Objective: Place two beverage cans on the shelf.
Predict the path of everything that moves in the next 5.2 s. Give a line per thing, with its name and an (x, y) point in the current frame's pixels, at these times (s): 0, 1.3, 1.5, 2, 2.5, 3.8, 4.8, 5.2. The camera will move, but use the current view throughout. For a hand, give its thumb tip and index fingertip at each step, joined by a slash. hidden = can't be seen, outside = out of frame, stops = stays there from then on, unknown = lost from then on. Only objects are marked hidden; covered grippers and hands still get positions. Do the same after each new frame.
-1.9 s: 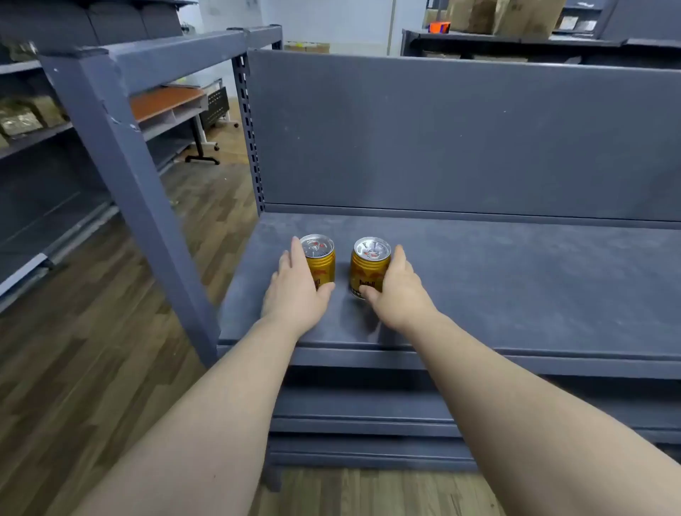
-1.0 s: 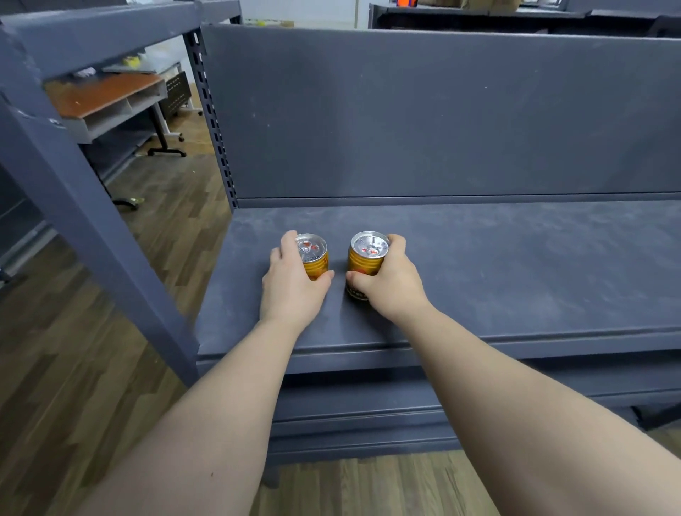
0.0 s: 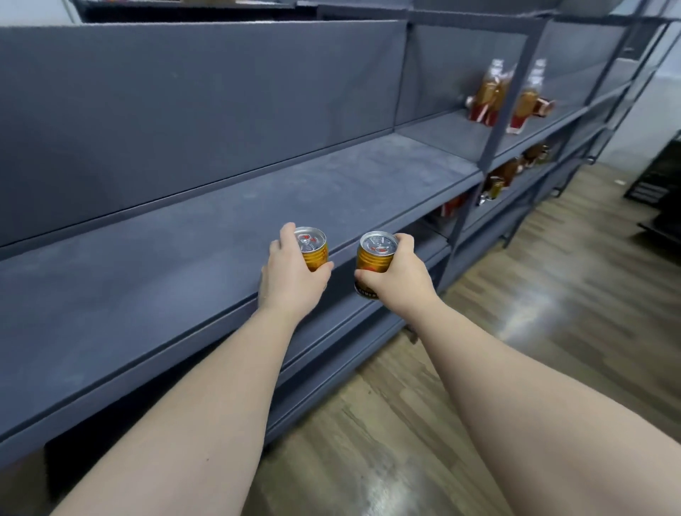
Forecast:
gold beverage can: (312, 250) (626, 276) (623, 277) (593, 258) (603, 237) (639, 167) (642, 138) (647, 131)
gold beverage can: (375, 262) outside outside (660, 296) (671, 274) outside (676, 152) (679, 142)
left hand: (331, 260)/(294, 224) (647, 294)/(622, 244) (641, 296)/(619, 244) (608, 274)/(590, 228) (619, 252)/(602, 211) (652, 173)/(638, 148) (653, 143)/(643, 124) (658, 135)/(647, 117)
right hand: (355, 268)/(389, 239) (679, 316)/outside (669, 315)/outside (639, 293)/outside (651, 269)/outside (670, 183)/outside (666, 150)/outside (669, 141)/outside

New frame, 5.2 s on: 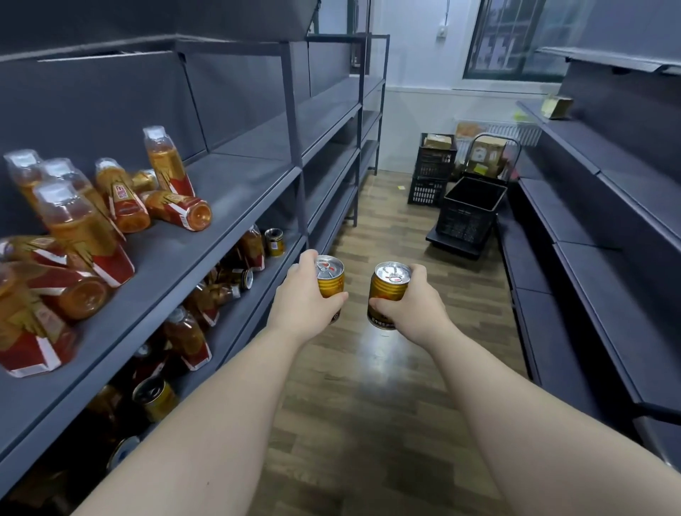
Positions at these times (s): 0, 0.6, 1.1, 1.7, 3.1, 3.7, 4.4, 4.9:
gold beverage can: (330, 279) (321, 216) (318, 190) (334, 167) (221, 153) (204, 161) (206, 176) (203, 177)
gold beverage can: (387, 293) (361, 230) (352, 200) (360, 174) (251, 154) (225, 159) (223, 171) (222, 171)
left hand: (347, 292)/(319, 252) (333, 225)/(314, 199) (328, 196)/(311, 174) (344, 172)/(326, 154) (232, 154)/(204, 141) (217, 162)/(185, 150) (217, 176)/(187, 166) (214, 177)/(182, 167)
right hand: (371, 298)/(401, 269) (348, 234)/(372, 216) (342, 202)/(362, 189) (352, 177)/(365, 166) (246, 157)/(251, 142) (222, 164)/(218, 148) (223, 176)/(213, 160) (221, 175)/(212, 159)

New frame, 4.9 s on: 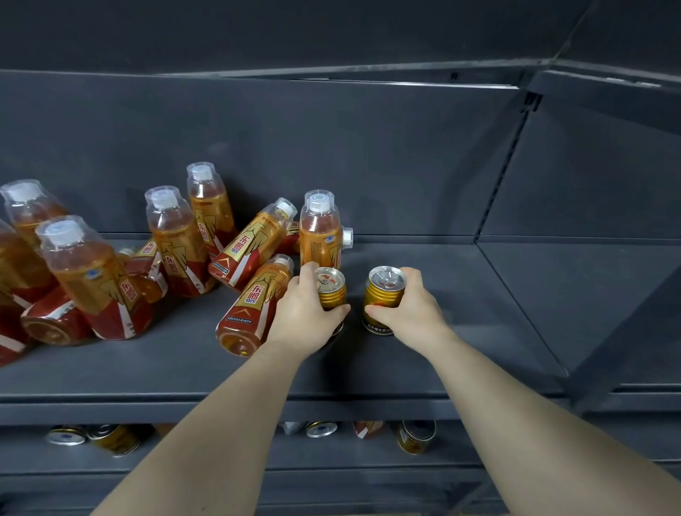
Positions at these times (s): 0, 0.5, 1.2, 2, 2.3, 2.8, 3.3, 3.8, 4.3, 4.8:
gold beverage can: (331, 291) (372, 272) (419, 241) (432, 232) stops
gold beverage can: (383, 298) (426, 281) (466, 252) (469, 238) (466, 236) stops
left hand: (347, 301)/(318, 261) (388, 284)/(362, 243) (433, 252)/(409, 220) (445, 241)/(415, 208) (443, 237)/(418, 213) (448, 235)/(421, 211) (446, 243)/(416, 215) (442, 238)/(416, 215) (436, 246)/(414, 218) (437, 245)/(415, 220)
right hand: (368, 304)/(396, 270) (409, 285)/(440, 255) (451, 256)/(480, 232) (455, 242)/(477, 219) stops

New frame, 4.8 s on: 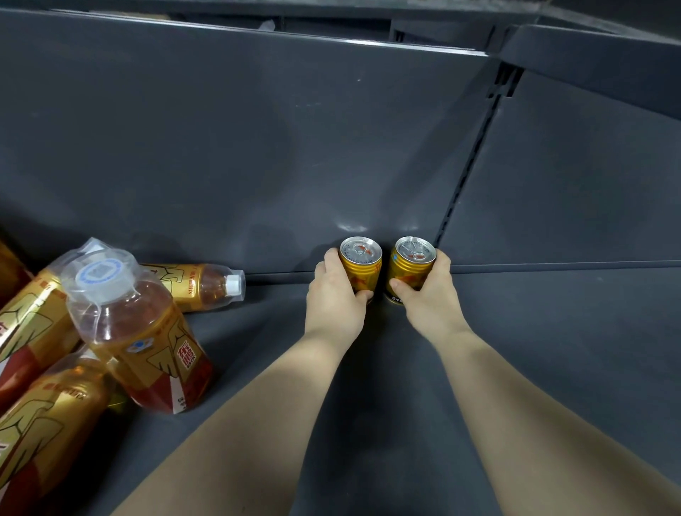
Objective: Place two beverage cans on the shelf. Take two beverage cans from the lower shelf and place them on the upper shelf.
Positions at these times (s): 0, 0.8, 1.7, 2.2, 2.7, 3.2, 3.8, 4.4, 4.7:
left hand: (370, 292)/(339, 253) (374, 289)/(340, 258) (371, 294)/(327, 265) (348, 353)/(310, 313) (307, 426)/(274, 363) outside/(181, 478) outside outside outside
right hand: (392, 279)/(426, 248) (391, 279)/(422, 248) (388, 291)/(431, 272) (367, 352)/(393, 311) (330, 400)/(353, 348) outside/(283, 439) outside outside outside

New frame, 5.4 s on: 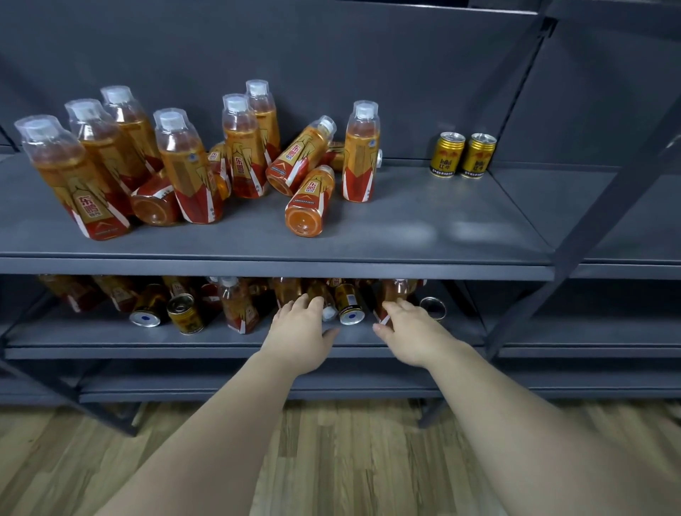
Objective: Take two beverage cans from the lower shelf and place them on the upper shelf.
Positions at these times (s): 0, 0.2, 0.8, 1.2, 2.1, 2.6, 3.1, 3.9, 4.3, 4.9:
gold beverage can: (348, 302) (348, 302) (348, 302) (348, 302) (351, 291) (367, 304) (368, 318) (376, 327) (396, 281) (382, 216)
gold beverage can: (432, 310) (432, 310) (432, 310) (432, 310) (423, 313) (419, 318) (411, 329) (415, 331) (441, 285) (430, 222)
left hand: (336, 324)/(319, 295) (333, 321)/(318, 293) (369, 329)/(357, 304) (373, 323)/(361, 301) (364, 313)/(355, 292) (372, 322)/(359, 292) (373, 334)/(360, 297) (382, 350)/(375, 308) (403, 309)/(392, 254) (395, 235)/(371, 186)
right hand: (374, 322)/(385, 298) (372, 325)/(383, 302) (408, 329)/(419, 312) (411, 325)/(421, 307) (417, 316)/(428, 297) (411, 323)/(425, 303) (397, 333)/(418, 307) (398, 337)/(420, 300) (419, 289)/(449, 249) (410, 226)/(443, 188)

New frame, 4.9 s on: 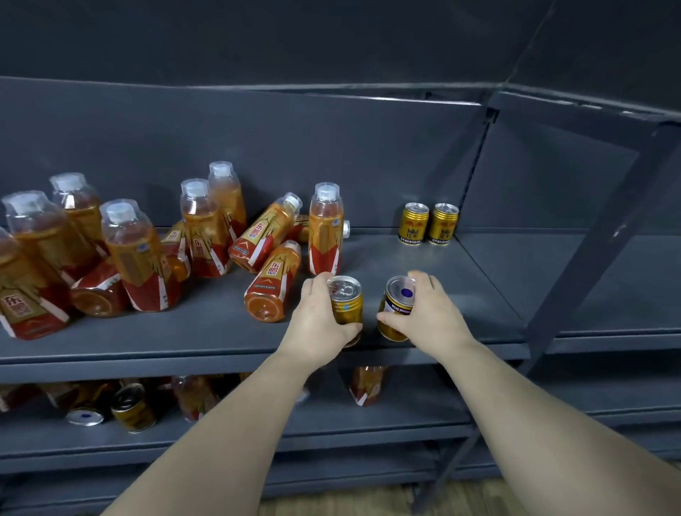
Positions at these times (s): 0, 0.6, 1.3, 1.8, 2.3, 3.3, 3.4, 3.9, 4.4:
gold beverage can: (345, 304) (343, 283) (338, 285) (338, 285) (338, 285) (336, 286) (336, 286) (338, 287) (344, 288)
gold beverage can: (397, 306) (391, 283) (392, 285) (393, 272) (386, 286) stops
left hand: (360, 323)/(334, 271) (357, 298)/(327, 254) (350, 303)/(321, 257) (351, 305)/(321, 257) (351, 305)/(323, 257) (350, 304)/(315, 257) (350, 305)/(316, 260) (356, 308)/(316, 265) (363, 311)/(325, 267)
right hand: (376, 312)/(408, 269) (373, 290)/(394, 250) (377, 304)/(405, 271) (383, 281)/(408, 250) (384, 290)/(381, 254) (371, 296)/(396, 252) (364, 297)/(396, 255) (372, 294)/(395, 259) (373, 294)/(395, 262)

